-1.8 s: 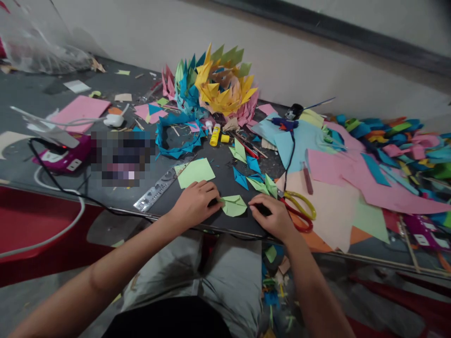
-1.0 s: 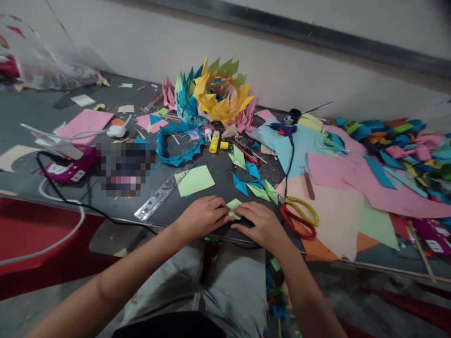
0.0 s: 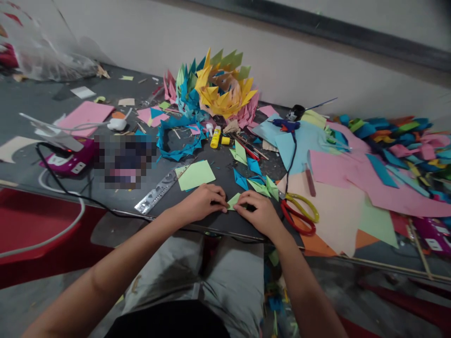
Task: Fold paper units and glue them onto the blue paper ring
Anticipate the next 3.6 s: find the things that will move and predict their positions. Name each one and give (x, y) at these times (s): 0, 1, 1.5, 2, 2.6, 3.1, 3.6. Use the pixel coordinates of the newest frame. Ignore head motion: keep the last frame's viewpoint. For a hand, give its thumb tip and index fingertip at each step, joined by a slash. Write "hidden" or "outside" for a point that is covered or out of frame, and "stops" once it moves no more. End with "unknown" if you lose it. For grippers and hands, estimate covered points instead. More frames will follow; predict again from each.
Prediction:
left hand: (227, 210)/(229, 209) (226, 222)/(232, 210) (231, 227)/(237, 206) (233, 227)/(236, 207) (236, 232)/(239, 207) (245, 241)/(246, 206) (244, 244)/(245, 206)
right hand: (236, 206)/(237, 209) (234, 201)/(244, 208) (237, 200)/(249, 209) (246, 207)/(245, 204) (250, 204)/(244, 203) stops

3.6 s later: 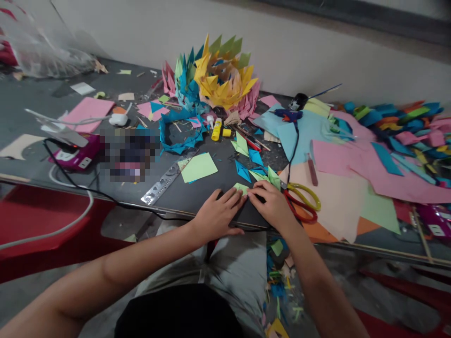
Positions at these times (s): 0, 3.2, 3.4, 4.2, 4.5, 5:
light green folded paper unit: (242, 190) (240, 194) (240, 192) (239, 196) stops
left hand: (246, 232)/(246, 196) (230, 194)/(237, 184) (233, 192)/(245, 184) (232, 189)/(230, 193) (226, 191)/(229, 193) (223, 195)/(227, 194)
right hand: (250, 192)/(246, 193) (250, 222)/(246, 215) (244, 201)/(246, 196) (241, 190)/(238, 191) (240, 189)/(234, 193) (242, 194)/(231, 196)

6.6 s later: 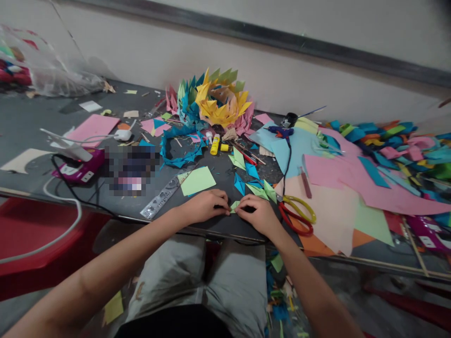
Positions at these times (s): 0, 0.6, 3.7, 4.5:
light green folded paper unit: (235, 207) (236, 205) (245, 193) (245, 193)
light green paper square: (197, 180) (197, 180) (216, 196) (234, 208)
left hand: (228, 213)/(230, 215) (226, 223)/(229, 215) (216, 215)/(219, 218) (227, 200)/(226, 200)
right hand: (237, 209)/(237, 212) (234, 208)/(242, 211) (257, 225)/(258, 205) (239, 207)/(239, 193)

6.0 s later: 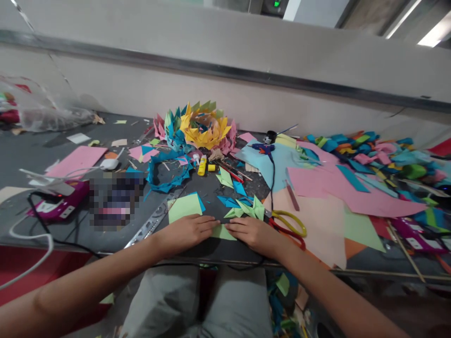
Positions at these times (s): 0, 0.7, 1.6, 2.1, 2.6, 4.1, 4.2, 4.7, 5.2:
light green paper square: (223, 231) (218, 229) (214, 229) (221, 233) (219, 236) (212, 239) (212, 240) (215, 244) (216, 239)
left hand: (206, 235)/(216, 234) (199, 237)/(215, 229) (208, 233)/(209, 234) (211, 224)/(209, 232) (206, 230)/(203, 232) (207, 232)/(210, 231) (207, 232)/(209, 232) (211, 236)/(212, 234) (214, 252)/(216, 228)
right hand: (237, 234)/(224, 233) (236, 233)/(224, 231) (213, 234)/(213, 233) (228, 224)/(232, 230) (225, 224)/(228, 229) (221, 232)/(213, 230) (221, 232)/(213, 230) (220, 231)/(212, 230) (225, 240)/(221, 239)

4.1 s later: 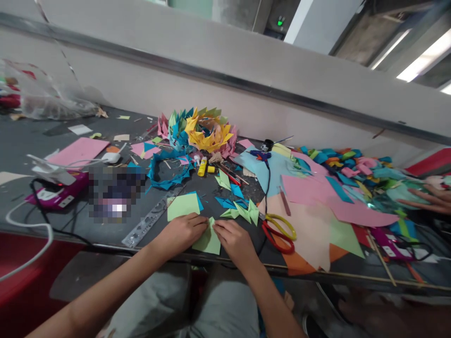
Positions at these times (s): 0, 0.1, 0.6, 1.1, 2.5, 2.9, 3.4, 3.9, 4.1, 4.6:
light green paper square: (209, 238) (209, 238) (211, 242) (212, 237) (220, 226) (211, 234) (208, 238) (208, 242) stops
left hand: (204, 230)/(206, 230) (204, 230)/(206, 230) (207, 234)/(209, 232) (209, 249)/(213, 227) (213, 224)/(211, 223) (207, 225)/(200, 235) (202, 227)/(200, 226) (204, 237)/(206, 235) stops
right hand: (218, 231)/(210, 228) (217, 231)/(210, 228) (217, 230)/(209, 229) (221, 239)/(217, 238) (225, 229)/(226, 227) (219, 226)/(221, 234) (215, 230)/(211, 229) (215, 235)/(207, 233) stops

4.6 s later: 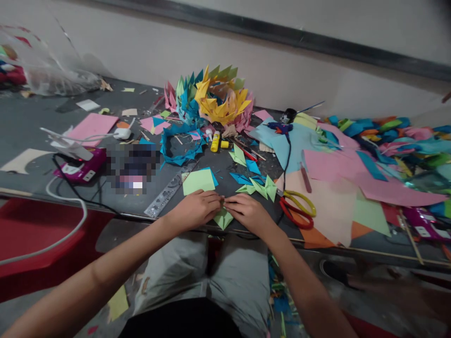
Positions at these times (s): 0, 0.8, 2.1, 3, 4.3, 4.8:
left hand: (219, 209)/(221, 208) (209, 235)/(216, 214) (214, 204)/(218, 205) (211, 205)/(216, 208) (215, 207)/(214, 207) (218, 217)/(223, 210)
right hand: (227, 208)/(221, 207) (227, 201)/(220, 200) (232, 201)/(226, 200) (226, 209)/(218, 207) (234, 209)/(228, 206) (239, 208)/(234, 208)

